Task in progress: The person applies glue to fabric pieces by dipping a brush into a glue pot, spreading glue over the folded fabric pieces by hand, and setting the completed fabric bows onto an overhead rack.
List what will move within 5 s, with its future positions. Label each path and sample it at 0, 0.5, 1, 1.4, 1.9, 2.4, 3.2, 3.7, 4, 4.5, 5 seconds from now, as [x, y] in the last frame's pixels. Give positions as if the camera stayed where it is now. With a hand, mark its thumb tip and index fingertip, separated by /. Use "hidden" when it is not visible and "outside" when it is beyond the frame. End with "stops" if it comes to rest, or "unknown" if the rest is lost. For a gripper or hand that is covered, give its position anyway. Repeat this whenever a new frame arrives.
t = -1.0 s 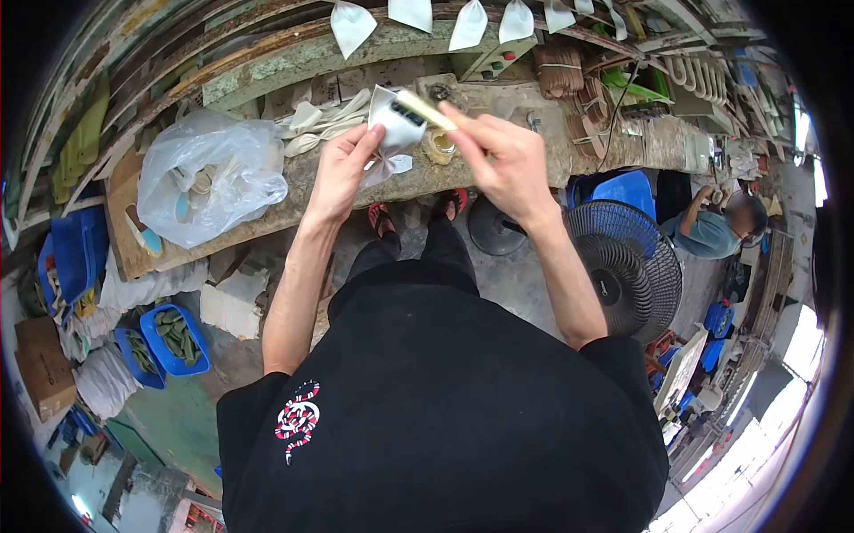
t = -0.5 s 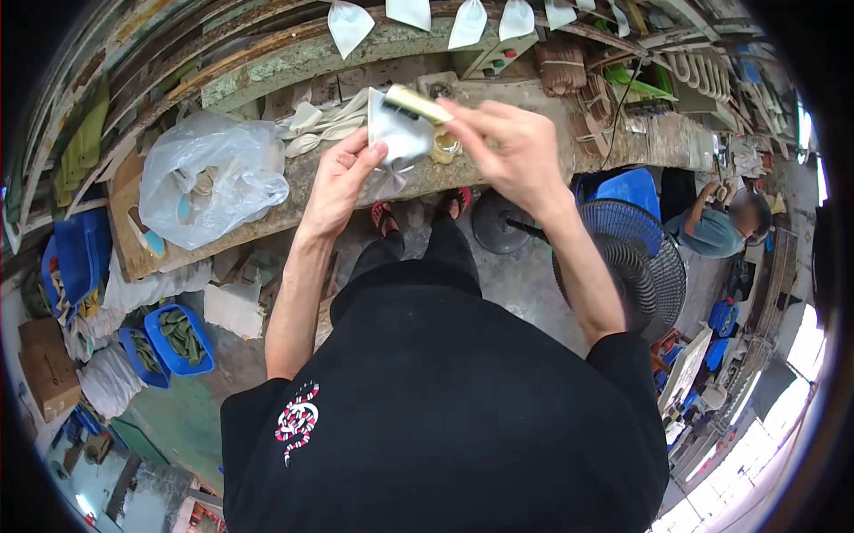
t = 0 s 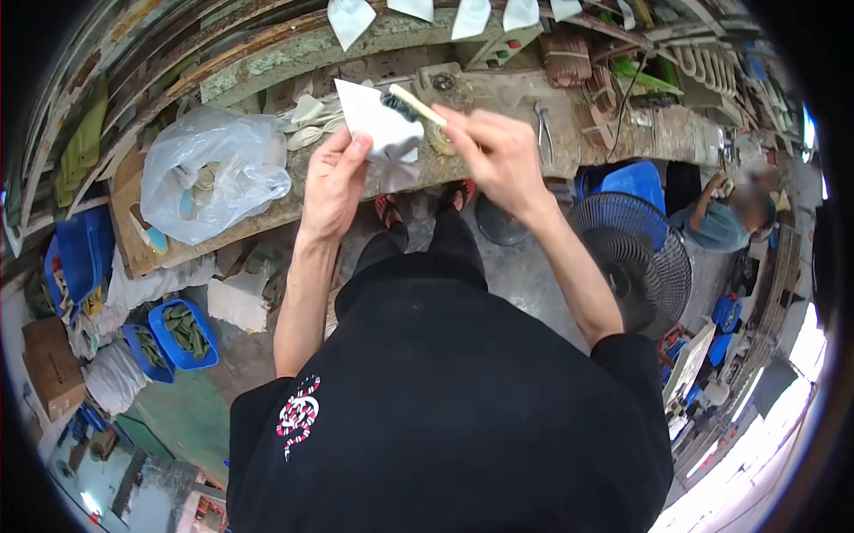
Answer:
white fabric bow: [386, 133] [386, 130] [408, 153] [396, 139] [392, 132] [428, 136] [386, 126] [392, 136] [380, 164] [286, 16] [286, 16]
glue brush with pale handle and black bristles: [420, 108] [454, 102] [460, 75] [428, 125] [455, 108] [499, 55] [490, 73] [440, 98] [405, 99] [498, 144] [513, 181]
left hand: [358, 138]/[375, 118] [367, 133]/[374, 106] [395, 160]/[407, 135] [377, 149]/[394, 129] [362, 132]/[379, 101] [430, 136]/[434, 109] [357, 124]/[367, 92] [374, 142]/[378, 108] [361, 166]/[369, 131] outside [329, 133]/[330, 122]
right hand: [450, 129]/[443, 113] [476, 122]/[471, 108] [488, 83]/[474, 65] [468, 135]/[454, 118] [483, 134]/[475, 116] [530, 73]/[518, 54] [519, 108]/[504, 84] [472, 117]/[456, 92] [439, 98]/[432, 91] [509, 157]/[498, 168] [521, 194]/[514, 190]

